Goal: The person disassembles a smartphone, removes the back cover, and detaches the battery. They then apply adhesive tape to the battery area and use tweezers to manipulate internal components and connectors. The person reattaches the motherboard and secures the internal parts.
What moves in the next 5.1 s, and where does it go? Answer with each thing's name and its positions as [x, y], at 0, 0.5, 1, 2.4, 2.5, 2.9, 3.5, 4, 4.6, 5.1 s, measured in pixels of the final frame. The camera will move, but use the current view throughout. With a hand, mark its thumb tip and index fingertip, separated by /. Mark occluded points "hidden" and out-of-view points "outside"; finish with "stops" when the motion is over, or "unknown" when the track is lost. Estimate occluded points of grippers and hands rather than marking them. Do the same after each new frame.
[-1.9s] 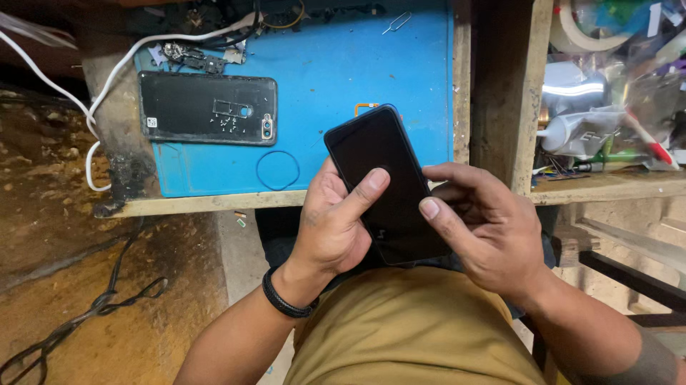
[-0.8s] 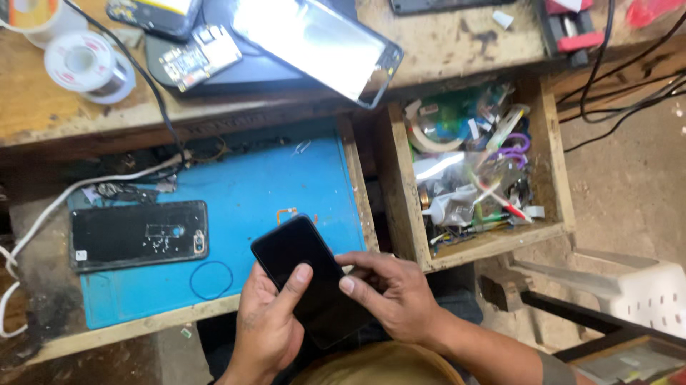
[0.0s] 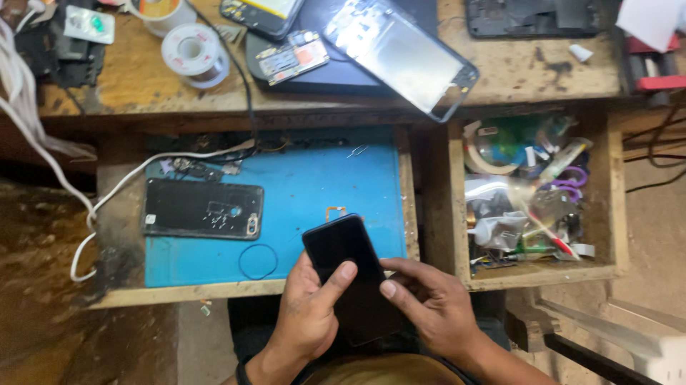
blue Huawei smartphone: [354, 278] [353, 274] [354, 273] [287, 308] [271, 319] [264, 336] [340, 298] [305, 312] [358, 308] [328, 326]
blue rubber band: [257, 262] [257, 262] [257, 262] [257, 262] [257, 262] [292, 263] [361, 264] [316, 266] hidden hidden
left hand: [351, 266]/[348, 236] [350, 262]/[347, 235] [347, 263]/[346, 235] [245, 282]/[277, 261] [224, 295]/[258, 270] [257, 323]/[264, 284] [327, 322]/[321, 303] [292, 283]/[302, 258] [343, 334]/[337, 309] [309, 357]/[318, 317]
right hand: [387, 289]/[383, 265] [391, 285]/[388, 261] [392, 283]/[392, 257] [337, 251]/[331, 237] [305, 270]/[284, 250] [285, 264]/[269, 246] [366, 284]/[366, 264] [453, 290]/[459, 314] [366, 323]/[357, 289] [357, 318]/[346, 289]

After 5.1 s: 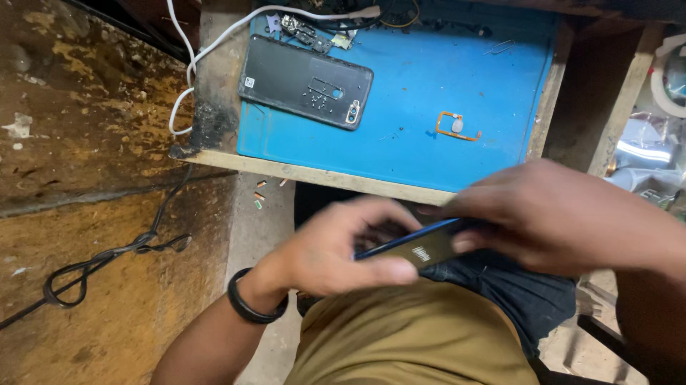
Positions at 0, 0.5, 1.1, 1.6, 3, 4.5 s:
blue Huawei smartphone: [420, 248] [403, 207] [442, 205] [470, 213] [463, 245] [494, 191]
blue rubber band: hidden [380, 274] [408, 263] hidden [450, 286] hidden
yellow rubber band: [399, 14] [462, 37] [555, 72] [491, 207] [510, 214] [567, 160]
left hand: [401, 273]/[413, 237] [385, 217]/[410, 159] [447, 198]/[452, 169] [470, 210]/[467, 195] [447, 246]/[458, 227] [470, 210]/[459, 192]
right hand: [455, 249]/[442, 217] [417, 24]/[424, 25] [568, 84]/[573, 62] [491, 244]/[490, 170] [573, 215]/[570, 199] outside

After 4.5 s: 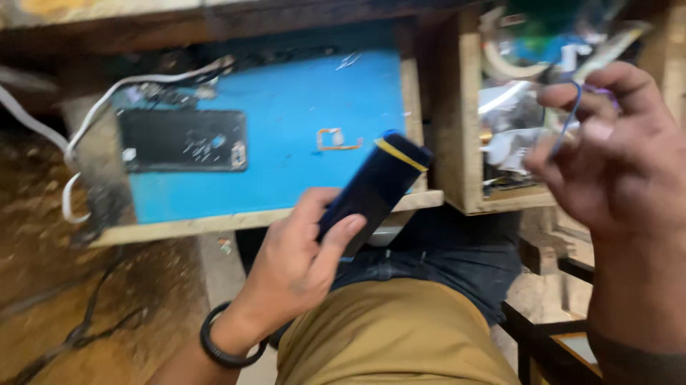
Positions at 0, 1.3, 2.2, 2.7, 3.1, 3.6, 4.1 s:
blue Huawei smartphone: [370, 196] [368, 228] [360, 254] [356, 255] [370, 250] outside outside
blue rubber band: hidden hidden [310, 297] [315, 285] [327, 257] outside outside
yellow rubber band: [401, 155] [430, 204] hidden hidden hidden [642, 117] outside
blue rubber band: [568, 115] [429, 191] [373, 252] [374, 248] [389, 245] outside outside
left hand: [351, 222]/[343, 206] [346, 253]/[346, 227] [362, 240]/[331, 207] [375, 235]/[348, 194] [347, 197]/[353, 184] [493, 321]/[458, 272] [480, 288]/[461, 249]
right hand: [590, 129]/[602, 91] [447, 236]/[406, 156] [391, 279]/[354, 206] [391, 277]/[364, 199] [402, 279]/[384, 190] outside outside

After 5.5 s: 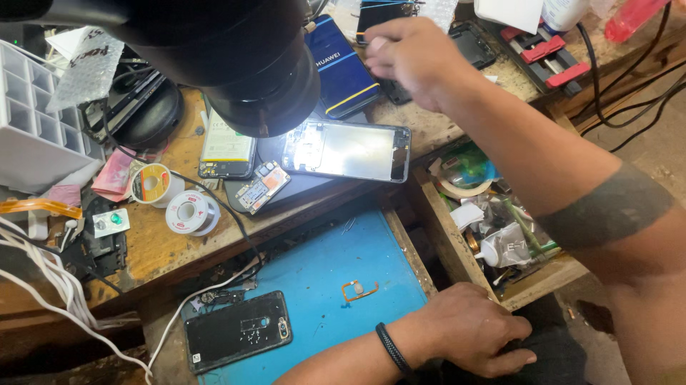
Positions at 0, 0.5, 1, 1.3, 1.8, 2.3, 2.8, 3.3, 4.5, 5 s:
opened Oppo phone with exposed battery: [384, 15] [371, 26] [451, 103] [526, 176] [468, 276] [453, 288] [435, 285] [452, 285] [457, 306] [454, 295]
blue rubber band: hidden hidden hidden [512, 111] [467, 215] [463, 230] [429, 215] [451, 228] [472, 259] [499, 267]
orange rubber band: hidden hidden hidden [536, 239] [458, 347] [434, 350] [437, 346] [441, 355] [426, 366] [422, 363]
left hand: [529, 360]/[493, 345] [523, 355]/[495, 339] [546, 375]/[521, 354] [485, 278]/[475, 243] [466, 283]/[477, 256] [451, 293]/[477, 292] [439, 281]/[443, 249] [452, 296]/[466, 263] [473, 332]/[455, 252] [478, 343]/[453, 249]
right hand: [379, 42]/[369, 33] [352, 3]/outside unknown

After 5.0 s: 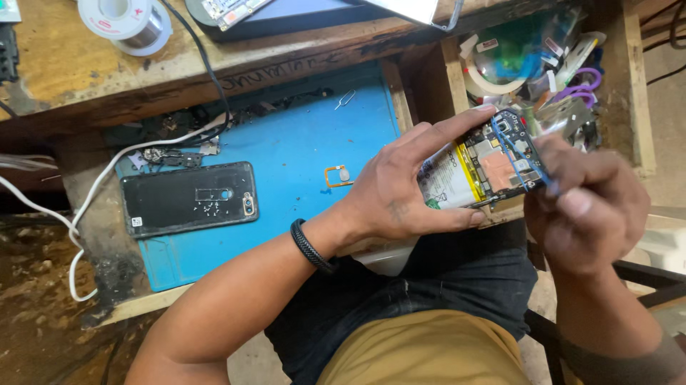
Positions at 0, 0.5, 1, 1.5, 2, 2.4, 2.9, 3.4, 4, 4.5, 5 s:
opened Oppo phone with exposed battery: [472, 166] [470, 166] [464, 164] [449, 139] [448, 135] [462, 153] [461, 153] [445, 154] [439, 157] [441, 154] [441, 161]
blue rubber band: [514, 155] [517, 151] [534, 110] [517, 126] stops
orange rubber band: [400, 237] [399, 234] [431, 240] [445, 220] hidden hidden hidden [557, 122] stops
left hand: [475, 224]/[486, 112] [479, 217]/[495, 115] [473, 196]/[470, 140] [453, 167]/[447, 118] [458, 169]/[427, 120] [465, 186]/[441, 134] [466, 185]/[442, 134] [450, 147]/[460, 112] [443, 145]/[449, 113] [444, 141]/[457, 116] [443, 147]/[455, 125]
right hand: [578, 189]/[564, 185] [540, 181]/[525, 176] [545, 109]/[552, 105] [467, 218]/[476, 209] [526, 182]/[537, 175] [520, 153]/[514, 122] [493, 130]/[488, 109] [487, 126]/[476, 106] [474, 129]/[461, 111] unknown

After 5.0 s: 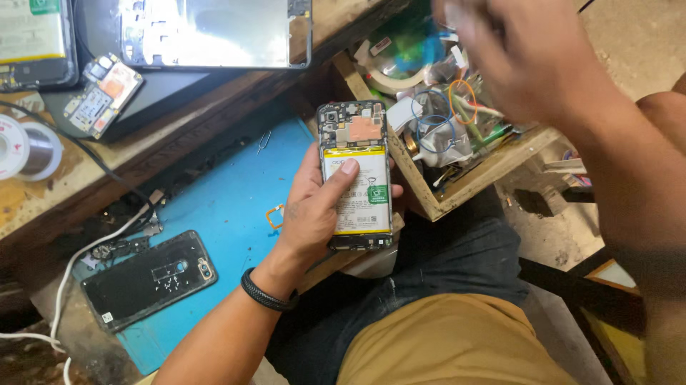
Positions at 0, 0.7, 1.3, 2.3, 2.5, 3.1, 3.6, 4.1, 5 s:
opened Oppo phone with exposed battery: [356, 175] [366, 186] [371, 188] [378, 195] [378, 195] [381, 197] [382, 198] [383, 197] [371, 190]
white glue tube: [445, 143] [460, 126] [491, 110] [407, 197] [407, 198] [409, 201] [411, 201] [412, 205] [482, 137]
small white glue cap with pin: hidden hidden hidden [457, 133] [450, 134] [451, 139] [451, 141] [435, 168] [510, 91]
left hand: [350, 164]/[359, 137] [366, 178]/[355, 140] [385, 191]/[392, 161] [397, 204]/[403, 193] [398, 206]/[404, 193] [398, 208]/[404, 195] [401, 208]/[406, 194] [403, 212]/[406, 199] [376, 187]/[342, 119]
right hand: [467, 31]/[467, 31] [474, 130]/[485, 123] [511, 113]/[515, 99] [463, 134]/[462, 117] [462, 135]/[460, 114] [462, 138]/[463, 125] [460, 139]/[463, 128] [443, 172]/[435, 159] [510, 99]/[502, 91]

